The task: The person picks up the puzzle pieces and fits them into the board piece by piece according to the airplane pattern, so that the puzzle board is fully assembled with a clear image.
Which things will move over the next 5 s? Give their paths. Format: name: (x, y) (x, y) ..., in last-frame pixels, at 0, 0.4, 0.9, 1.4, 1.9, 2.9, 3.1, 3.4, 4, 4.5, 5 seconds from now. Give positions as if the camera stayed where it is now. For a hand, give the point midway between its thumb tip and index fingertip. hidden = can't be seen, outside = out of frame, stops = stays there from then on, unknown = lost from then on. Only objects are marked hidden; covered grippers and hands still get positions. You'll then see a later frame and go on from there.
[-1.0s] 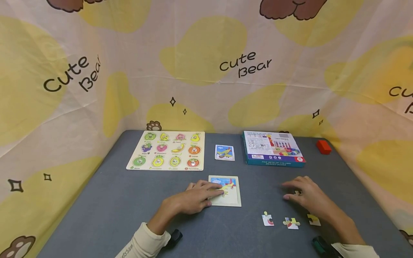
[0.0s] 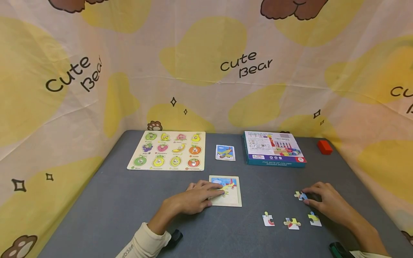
blue and yellow jigsaw piece: (301, 196) (301, 196) (301, 196) (286, 193) (262, 190) (234, 191) stops
right hand: (302, 198) (301, 198) (302, 199) (286, 197) (262, 194) (234, 193) (232, 193) stops

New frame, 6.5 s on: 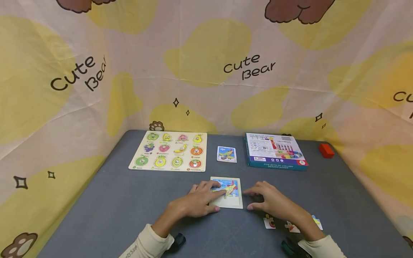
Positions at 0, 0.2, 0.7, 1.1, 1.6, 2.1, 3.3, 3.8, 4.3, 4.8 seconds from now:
white and red corner jigsaw piece: (270, 222) (270, 222) (270, 222) (270, 223) (269, 223) (264, 220) (226, 203) (218, 199) stops
left hand: (221, 200) (220, 199) (216, 199) (214, 199) (213, 197) stops
right hand: (243, 201) (250, 206) (265, 221) (269, 226) (268, 227) (263, 224) (225, 204) (217, 201) (216, 200) (214, 199)

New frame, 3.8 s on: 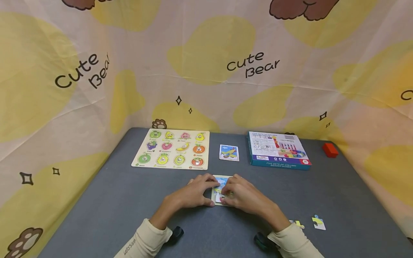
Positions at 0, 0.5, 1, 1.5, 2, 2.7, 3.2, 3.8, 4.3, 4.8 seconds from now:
right hand: (219, 199) (218, 199) (216, 197) (215, 198) (221, 197) (252, 202) (273, 212) (292, 226) (296, 230) (294, 230)

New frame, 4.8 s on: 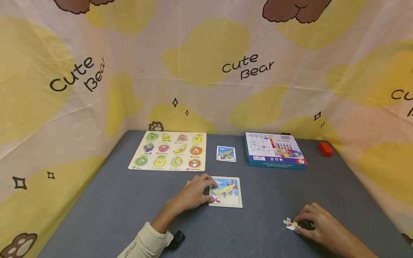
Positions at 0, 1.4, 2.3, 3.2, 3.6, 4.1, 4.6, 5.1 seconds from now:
multicolored jigsaw piece with two tabs: (292, 224) (250, 201) (229, 198) (226, 199) stops
right hand: (292, 229) (250, 204) (229, 200) (225, 201) (222, 200) (223, 198) (224, 198) (232, 196)

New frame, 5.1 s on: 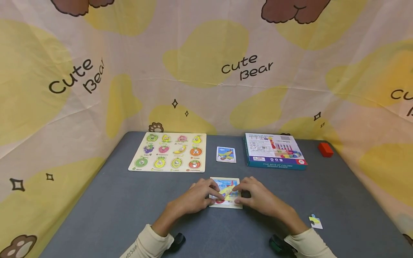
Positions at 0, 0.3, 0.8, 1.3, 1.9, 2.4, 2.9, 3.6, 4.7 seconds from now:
yellow and white corner jigsaw piece: (316, 222) (316, 222) (316, 222) (316, 222) (316, 222) (317, 223) (313, 221) (274, 207) (236, 199)
right hand: (232, 197) (247, 198) (274, 205) (299, 215) (315, 225) (317, 227) (313, 226) (272, 211) (234, 201)

